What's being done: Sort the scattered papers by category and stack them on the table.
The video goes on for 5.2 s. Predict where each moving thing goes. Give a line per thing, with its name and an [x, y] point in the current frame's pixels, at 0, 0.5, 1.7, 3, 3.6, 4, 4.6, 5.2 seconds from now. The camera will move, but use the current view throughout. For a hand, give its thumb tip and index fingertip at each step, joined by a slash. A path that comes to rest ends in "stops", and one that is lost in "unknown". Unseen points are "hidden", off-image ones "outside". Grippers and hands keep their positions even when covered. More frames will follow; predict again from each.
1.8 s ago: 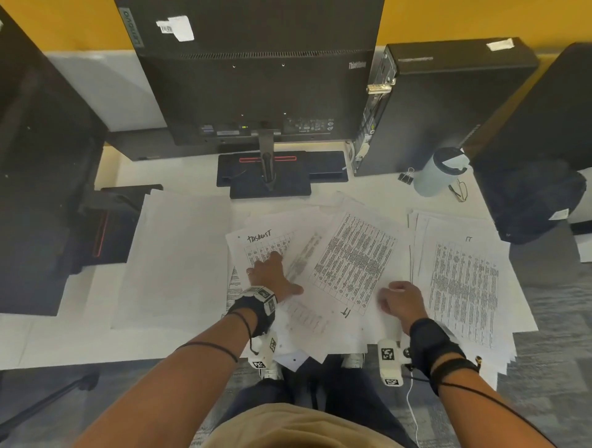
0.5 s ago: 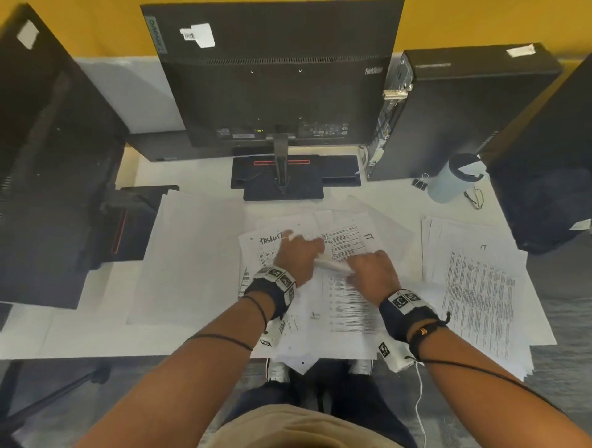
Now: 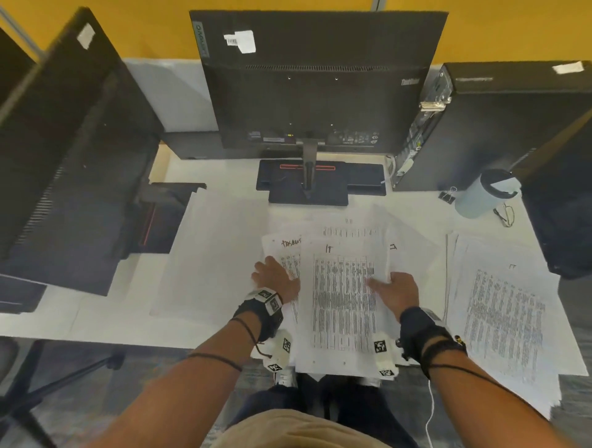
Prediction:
printed sheets marked IT: [342, 303] [329, 306] [413, 316] [536, 311] stops
bunch of printed sheets marked H.R: hidden hidden hidden [399, 282] [466, 250] [490, 200] [461, 240] [427, 279]
left hand: [299, 279]/[269, 265] [312, 277]/[298, 266] [318, 292]/[322, 245] [430, 335]/[431, 327] [404, 249]/[365, 226] [419, 209]/[406, 190] [338, 300]/[329, 243] [345, 251]/[327, 242]
right hand: [367, 281]/[379, 290] [345, 290]/[366, 270] [443, 310]/[443, 303] [438, 282]/[413, 294] [464, 280]/[462, 263] [471, 245]/[475, 226] [489, 255]/[495, 248] [456, 293]/[453, 294]

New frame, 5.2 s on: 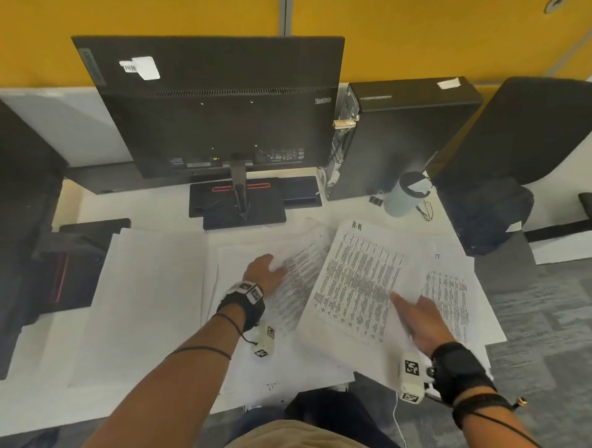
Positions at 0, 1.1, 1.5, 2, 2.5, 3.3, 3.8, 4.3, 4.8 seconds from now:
bunch of printed sheets marked H.R: [359, 294] [426, 277] [433, 304] [419, 311] stops
printed sheet marked H.R: hidden hidden hidden [339, 262] [330, 265] [350, 274] [319, 300] [320, 297] [303, 297]
left hand: [289, 269]/[271, 261] [365, 277]/[356, 263] [342, 291]/[338, 276] [274, 336]/[261, 284] [267, 310]/[247, 278] [264, 291]/[252, 279] [279, 300]/[261, 298] [270, 294]/[279, 287] [249, 267]/[225, 237]
right hand: [393, 293]/[390, 294] [427, 291]/[426, 284] [443, 313]/[462, 308] [313, 308]/[317, 290] [310, 288]/[314, 291] [387, 274]/[381, 263] [354, 310]/[347, 298] [352, 290]/[355, 291] [346, 304]/[342, 285]

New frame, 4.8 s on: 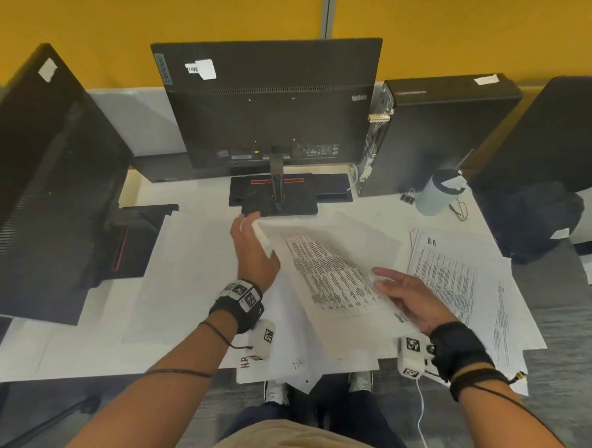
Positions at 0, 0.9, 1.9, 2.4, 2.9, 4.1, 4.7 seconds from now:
printed sheet marked H.R: [331, 282] [316, 300] [457, 289] stops
blank white sheet: hidden hidden [351, 265] [346, 276] [250, 270] hidden hidden
printed table sheets marked HR: hidden hidden hidden hidden hidden [280, 272] [257, 287]
left hand: [283, 247]/[263, 219] [310, 265]/[301, 257] [335, 224]/[334, 229] [324, 231]/[322, 236] [216, 271]/[203, 262] [273, 262]/[273, 260] [238, 270]/[233, 265]
right hand: [374, 286]/[371, 272] [344, 257]/[347, 243] [478, 350]/[467, 354] [382, 289]/[393, 286] [316, 278]/[338, 267] [297, 271]/[300, 271] [333, 282]/[334, 280]

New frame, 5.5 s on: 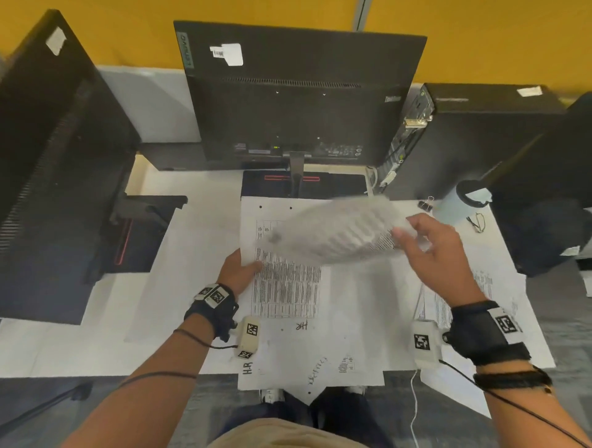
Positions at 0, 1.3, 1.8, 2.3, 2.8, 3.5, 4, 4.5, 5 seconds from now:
printed table sheets marked HR: [287, 277] [402, 315] [410, 305] [455, 255] [463, 253] stops
table sheet marked TASKLIST: [313, 360] [320, 337] [402, 257] [435, 294] [481, 324] [496, 310] [496, 310] hidden hidden
text sheet marked TASKLIST: hidden hidden hidden [394, 271] [394, 271] [390, 253] [453, 259] [465, 318] [469, 309]
printed sheet marked HR: hidden [311, 257] [311, 257] [311, 257] [311, 257] [311, 257] [311, 257] [311, 257] [348, 279]
left hand: [263, 264]/[262, 255] [311, 307]/[314, 286] [374, 228]/[367, 228] [459, 323]/[453, 308] [349, 289]/[318, 254] [351, 242]/[350, 246] [337, 334]/[340, 278] [343, 327]/[354, 288] [328, 314]/[323, 280]
right hand: [396, 228]/[399, 236] [434, 317]/[434, 304] [437, 313]/[442, 300] [443, 295]/[441, 288] [505, 310]/[505, 311] [407, 291]/[406, 262] [483, 256]/[480, 259] [493, 311]/[500, 315] [376, 297]/[392, 272]

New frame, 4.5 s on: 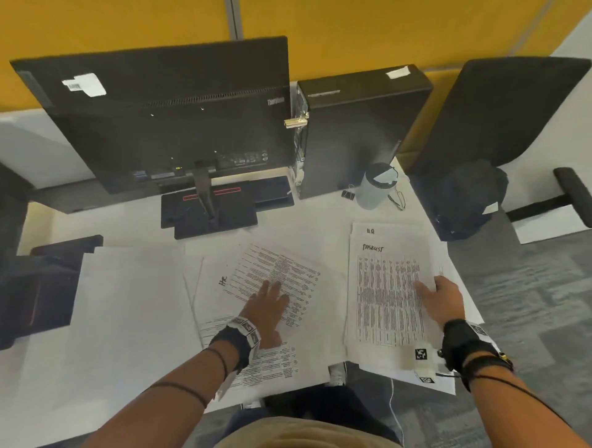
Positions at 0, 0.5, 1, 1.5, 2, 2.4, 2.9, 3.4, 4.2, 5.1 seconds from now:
printed sheet marked HR: [276, 285] [275, 286] [268, 288] [286, 282] [271, 295] [255, 290] [313, 259] [319, 278] [395, 277] [394, 280]
densely printed sheet marked H.R: [264, 360] [264, 360] [264, 360] [264, 360] [264, 360] [242, 352] [256, 290] [270, 290] hidden hidden
small bunch of blank sheets: hidden hidden hidden hidden hidden hidden [227, 297] [227, 297] [227, 297] [260, 313]
left hand: [278, 334]/[285, 292] [261, 325]/[252, 292] [239, 342]/[219, 288] [242, 332]/[220, 296] [242, 342]/[237, 289] [245, 340]/[235, 288] [253, 281]/[233, 275] [270, 293]/[266, 276] [274, 282]/[260, 274] [254, 318]/[210, 285]
right hand: [416, 284]/[424, 286] [305, 297]/[320, 267] [309, 314]/[322, 277] [336, 273]/[338, 274] [314, 314]/[316, 293] [288, 317]/[292, 285] [329, 296]/[340, 278] [329, 308]/[334, 307] [401, 302]/[431, 286] [342, 282]/[325, 295]

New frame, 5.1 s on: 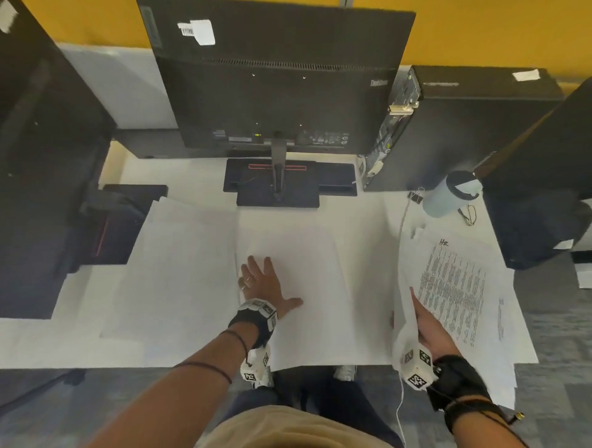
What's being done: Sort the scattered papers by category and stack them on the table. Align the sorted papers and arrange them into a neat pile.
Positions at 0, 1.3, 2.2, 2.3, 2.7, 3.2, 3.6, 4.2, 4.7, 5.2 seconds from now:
small bunch of blank sheets: [301, 296] [317, 274] hidden hidden hidden hidden hidden hidden hidden hidden
stack of blank white paper: [178, 272] [178, 272] [236, 285] [252, 284] [262, 287] [273, 275] [280, 268] [312, 232] [315, 233] [308, 219]
left hand: [301, 300]/[263, 258] [278, 249]/[280, 246] [207, 286]/[161, 266] [218, 283]/[185, 267] [236, 299]/[220, 284] [240, 288]/[242, 265] [257, 277]/[251, 262] [293, 233]/[293, 209] [295, 222]/[284, 192] [285, 230]/[273, 212]
right hand: [409, 288]/[386, 296] [331, 269]/[332, 265] [277, 282]/[307, 259] [277, 284]/[307, 260] [293, 290]/[312, 272] [300, 268]/[319, 253] [306, 263]/[309, 256] [332, 234]/[357, 210] [342, 234]/[361, 214] [328, 247]/[347, 220]

